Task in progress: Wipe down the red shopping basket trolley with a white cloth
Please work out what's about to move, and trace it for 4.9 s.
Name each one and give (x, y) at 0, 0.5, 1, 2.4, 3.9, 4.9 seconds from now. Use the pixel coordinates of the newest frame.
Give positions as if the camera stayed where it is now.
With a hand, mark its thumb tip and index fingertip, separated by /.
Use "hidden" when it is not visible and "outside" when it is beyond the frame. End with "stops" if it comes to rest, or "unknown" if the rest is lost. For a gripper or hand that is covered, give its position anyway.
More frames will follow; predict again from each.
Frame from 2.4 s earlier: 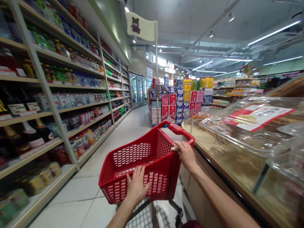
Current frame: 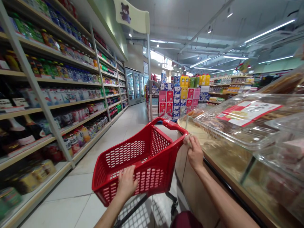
white cloth: (187, 139) (184, 137) (182, 135) (129, 170) (149, 180) (181, 136)
left hand: (133, 179)/(135, 167) (134, 180)/(135, 168) (132, 182)/(135, 169) (107, 202)/(112, 180) (129, 189)/(132, 170) (134, 187)/(140, 168)
right hand: (188, 150)/(185, 141) (186, 150)/(183, 140) (184, 148)/(180, 138) (137, 173)/(130, 170) (155, 183)/(148, 179) (181, 144)/(176, 138)

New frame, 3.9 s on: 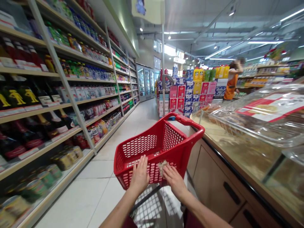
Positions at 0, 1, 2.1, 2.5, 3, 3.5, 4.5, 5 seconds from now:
red shopping trolley: (154, 154) (152, 154) (153, 153) (153, 152) (155, 153) (155, 152) (158, 147) (160, 147)
white cloth: (162, 167) (195, 129) (184, 135) (189, 131) (186, 135) (180, 135) (160, 148) (168, 147)
left hand: (144, 172)/(147, 157) (148, 171)/(153, 157) (150, 174)/(154, 156) (151, 174)/(155, 156) (146, 175)/(149, 158) (149, 173)/(151, 156) (145, 176)/(145, 159) (149, 178)/(150, 164)
right hand: (167, 171)/(161, 167) (194, 137)/(189, 131) (186, 139)/(181, 136) (187, 139)/(181, 136) (185, 137)/(180, 135) (182, 143)/(175, 138) (165, 152)/(160, 148) (170, 153)/(164, 150)

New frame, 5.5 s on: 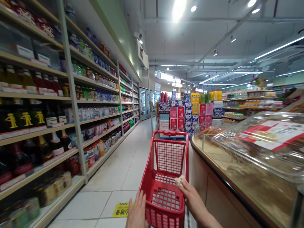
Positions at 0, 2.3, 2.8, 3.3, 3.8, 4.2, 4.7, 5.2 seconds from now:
red shopping trolley: (166, 181) (166, 186) (165, 183) (166, 188) (166, 185) stops
white cloth: (180, 182) outside (169, 214) outside (178, 209) (174, 210) (176, 216) (182, 212)
left hand: (143, 223)/(148, 197) outside/(155, 207) outside/(156, 209) outside/(156, 210) outside/(155, 211) outside/(158, 212) outside/(158, 211) outside/(157, 211)
right hand: (186, 193)/(179, 187) outside/(186, 219) outside/(166, 227) outside (182, 215)/(177, 208) (179, 213)/(172, 205) (183, 218)/(177, 206) (188, 214)/(179, 204)

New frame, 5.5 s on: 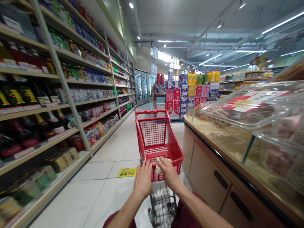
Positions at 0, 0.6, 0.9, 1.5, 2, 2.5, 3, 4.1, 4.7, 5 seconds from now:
red shopping trolley: (158, 146) (158, 146) (158, 144) (159, 143) (158, 139) (152, 141) (150, 140) (150, 142) stops
white cloth: (160, 166) (174, 159) (173, 159) (169, 162) (179, 151) (180, 150) (182, 148) (186, 146) (165, 147) (184, 145)
left hand: (149, 180)/(151, 163) (149, 179)/(153, 162) (149, 176)/(153, 162) (155, 166)/(156, 158) (168, 161)/(166, 156) (154, 154)/(154, 144) (151, 151)/(152, 142) (157, 157)/(158, 145) (149, 153)/(149, 143) (150, 155)/(150, 144)
right hand: (168, 166)/(161, 161) (173, 163)/(168, 158) (174, 163)/(168, 157) (176, 163)/(169, 157) (184, 153)/(178, 149) (183, 153)/(181, 150) (186, 155)/(182, 148) (188, 152)/(182, 145) (174, 154)/(168, 147) (185, 153)/(181, 144)

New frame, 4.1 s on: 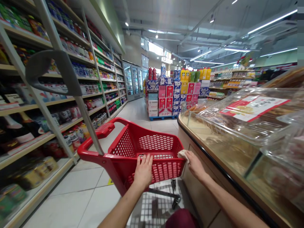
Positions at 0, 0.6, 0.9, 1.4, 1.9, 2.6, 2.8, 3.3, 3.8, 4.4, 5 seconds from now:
red shopping trolley: (143, 154) (145, 154) (146, 154) (150, 153) (150, 154) (148, 155) (148, 156) (148, 156) (149, 157) (150, 151) (148, 154)
white cloth: (183, 155) (161, 157) (181, 153) (156, 154) (123, 157) (116, 159) (107, 131) (102, 133) (124, 154) (148, 173) (158, 156)
left hand: (152, 171)/(153, 156) (143, 168)/(142, 155) (144, 171)/(143, 156) (140, 170)/(141, 155) (114, 165)/(111, 150) (93, 169)/(102, 152) (93, 171)/(102, 152) (93, 172)/(102, 153) (94, 171)/(101, 153) (129, 164)/(133, 151) (136, 168)/(139, 154)
right hand: (186, 161)/(179, 153) (171, 165)/(164, 157) (182, 161)/(177, 152) (164, 163)/(158, 152) (134, 164)/(127, 155) (125, 164)/(116, 161) (117, 140)/(107, 135) (112, 151)/(103, 145) (133, 170)/(125, 165) (148, 173)/(143, 170) (164, 169)/(158, 164)

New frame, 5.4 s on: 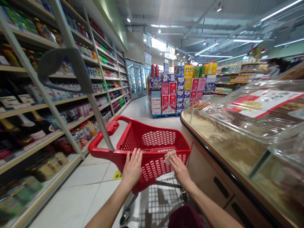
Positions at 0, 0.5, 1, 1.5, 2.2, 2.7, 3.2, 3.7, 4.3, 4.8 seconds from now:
red shopping trolley: (149, 151) (149, 151) (148, 151) (149, 152) (149, 153) (151, 155) (150, 155) (149, 158) (149, 157) (148, 155)
white cloth: (169, 157) (183, 168) (188, 154) (174, 163) (158, 163) (146, 176) (112, 159) (126, 157) (175, 154) (190, 153)
left hand: (139, 166)/(143, 152) (139, 166)/(142, 152) (139, 166)/(142, 153) (139, 167)/(142, 153) (133, 167)/(137, 152) (118, 166)/(121, 151) (100, 167)/(106, 151) (98, 170)/(105, 152) (127, 168)/(131, 153) (128, 166)/(132, 153)
right hand: (176, 167)/(168, 162) (189, 169)/(181, 162) (196, 166)/(188, 156) (180, 169)/(173, 163) (164, 172)/(157, 167) (148, 177)/(141, 173) (121, 173)/(115, 168) (137, 160)/(130, 154) (180, 160)/(172, 152) (190, 159)/(184, 151)

